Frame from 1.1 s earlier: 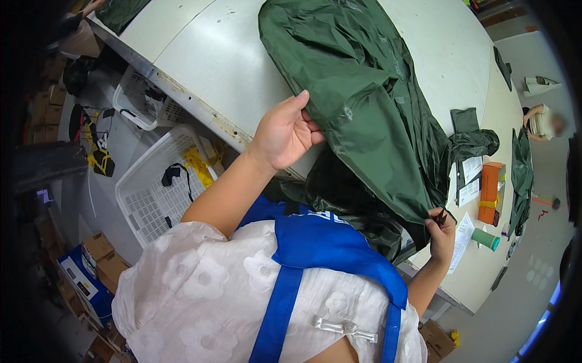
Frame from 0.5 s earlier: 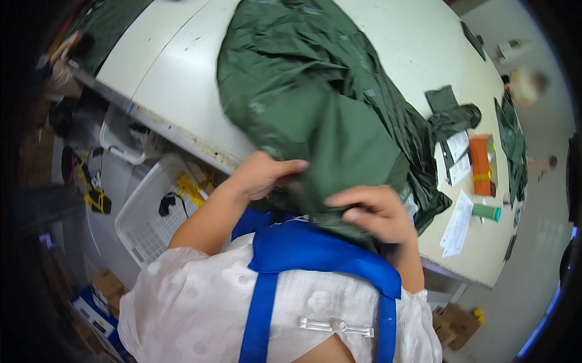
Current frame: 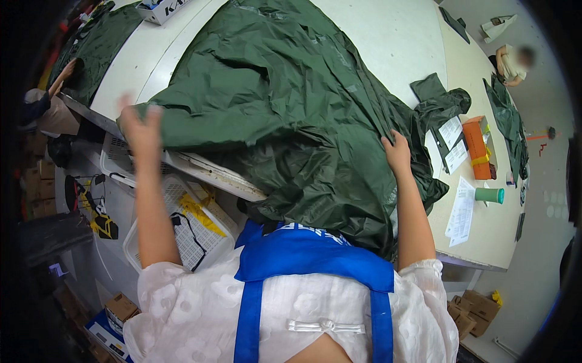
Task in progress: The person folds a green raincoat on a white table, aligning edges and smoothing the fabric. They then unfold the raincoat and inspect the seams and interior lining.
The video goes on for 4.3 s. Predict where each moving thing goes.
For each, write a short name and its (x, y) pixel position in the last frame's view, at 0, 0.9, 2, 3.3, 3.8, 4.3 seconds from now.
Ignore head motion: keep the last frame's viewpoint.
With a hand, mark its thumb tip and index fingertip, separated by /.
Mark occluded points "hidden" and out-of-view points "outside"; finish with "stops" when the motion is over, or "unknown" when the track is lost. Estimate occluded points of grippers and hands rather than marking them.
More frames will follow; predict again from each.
green raincoat: (296, 123) (265, 98) (265, 125) (279, 120) stops
small thread snips: hidden (341, 164) (328, 117) (326, 164) (320, 141) (318, 142)
left hand: (162, 111)/(140, 98) (275, 90)/(263, 84) (236, 138)/(236, 125) (297, 117)/(301, 123) stops
right hand: (384, 137)/(392, 128) (351, 162)/(341, 150) (333, 118)/(325, 112) (306, 166)/(309, 158) (315, 148)/(323, 136) (313, 149)/(321, 136)

